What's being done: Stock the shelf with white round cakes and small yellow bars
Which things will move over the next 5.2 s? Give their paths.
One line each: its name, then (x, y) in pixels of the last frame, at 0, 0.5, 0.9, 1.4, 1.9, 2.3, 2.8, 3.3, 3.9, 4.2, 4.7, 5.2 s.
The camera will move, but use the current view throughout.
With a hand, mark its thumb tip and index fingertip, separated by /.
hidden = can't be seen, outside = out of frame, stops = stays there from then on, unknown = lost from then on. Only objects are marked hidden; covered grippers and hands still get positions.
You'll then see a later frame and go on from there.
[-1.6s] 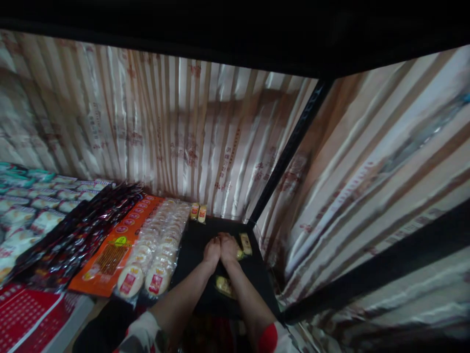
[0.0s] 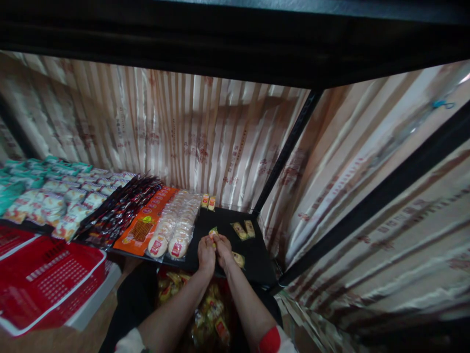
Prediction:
small yellow wrapped bar: (214, 234) (215, 228) (217, 221) (223, 213) (223, 206) (221, 204) stops
right hand: (213, 233)/(214, 236) (217, 227)/(215, 230) (218, 225)/(219, 224) (224, 219)/(224, 216) (223, 211)/(225, 208) (221, 208)/(223, 204) (220, 207)/(221, 203) (220, 206)/(220, 203) (220, 207)/(220, 203) (220, 207)/(220, 203) (226, 210)/(226, 206) (244, 225)/(241, 224)

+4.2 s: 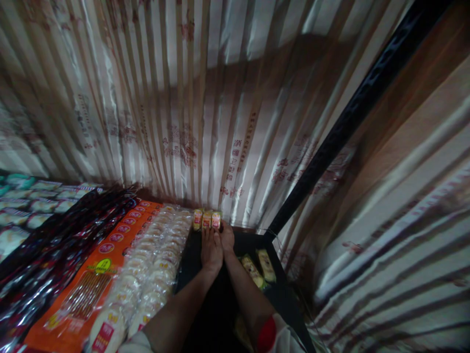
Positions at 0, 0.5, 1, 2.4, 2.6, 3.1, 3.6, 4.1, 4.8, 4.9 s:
small yellow wrapped bar: (253, 272) (253, 272) hidden (225, 287) (225, 282) (228, 272) (229, 262) (230, 247) (230, 228) (230, 227)
left hand: (216, 235)/(215, 230) (220, 244)/(221, 239) (250, 283)/(255, 267) (222, 293)/(222, 281) (224, 290)/(222, 275) (223, 280)/(223, 268) (225, 269)/(224, 265) (225, 257)/(226, 253) (224, 249)/(224, 234) (223, 249)/(223, 233)
right hand: (218, 228)/(218, 221) (226, 235)/(227, 226) (256, 266)/(251, 259) (225, 295)/(221, 283) (226, 298)/(223, 279) (226, 290)/(225, 278) (230, 267)/(229, 262) (233, 258)/(232, 247) (233, 235)/(235, 227) (232, 234)/(234, 226)

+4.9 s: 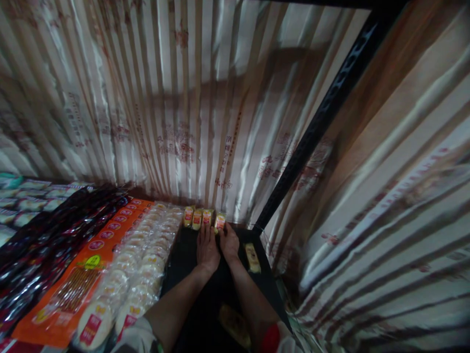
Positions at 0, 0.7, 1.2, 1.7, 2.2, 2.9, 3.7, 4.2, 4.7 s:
small yellow wrapped bar: (234, 326) (234, 326) (234, 326) (234, 326) (234, 326) (229, 320) (217, 336) (214, 313) (214, 289)
left hand: (212, 243)/(213, 228) (212, 244)/(212, 229) (213, 243)/(214, 229) (212, 244)/(213, 230) (221, 271)/(226, 258) outside/(229, 318) outside/(214, 325) (206, 338)/(210, 304) (210, 312)/(215, 286)
right hand: (222, 229)/(223, 222) (219, 226)/(219, 226) (219, 226)/(219, 226) (222, 230)/(224, 226) (232, 253)/(226, 247) (235, 320)/(225, 307) outside/(213, 329) (219, 318)/(214, 313) (219, 298)/(216, 290)

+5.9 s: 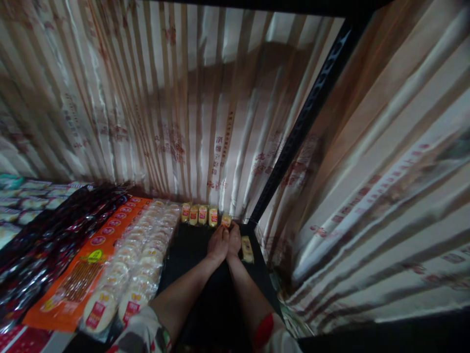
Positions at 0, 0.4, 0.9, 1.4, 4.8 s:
left hand: (225, 232)/(227, 227) (222, 228)/(221, 223) (220, 228)/(220, 223) (220, 228)/(220, 224) outside
right hand: (228, 230)/(230, 223) (227, 224)/(229, 219) (225, 221)/(225, 216) (225, 222)/(227, 216) (168, 348)/(166, 348)

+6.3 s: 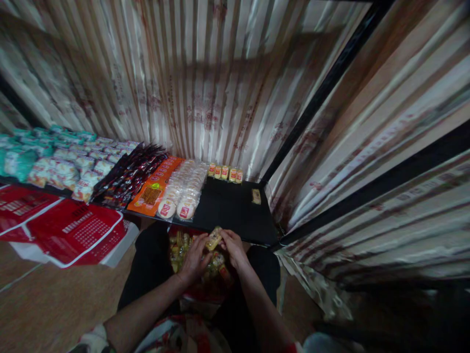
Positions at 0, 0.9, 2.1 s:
small yellow wrapped bar: (214, 238) (217, 220) (227, 195)
left hand: (208, 253)/(212, 239) (215, 228)/(214, 225) (222, 201)/(222, 198)
right hand: (218, 229)/(219, 233) (220, 222)/(224, 215) (228, 198)/(228, 197)

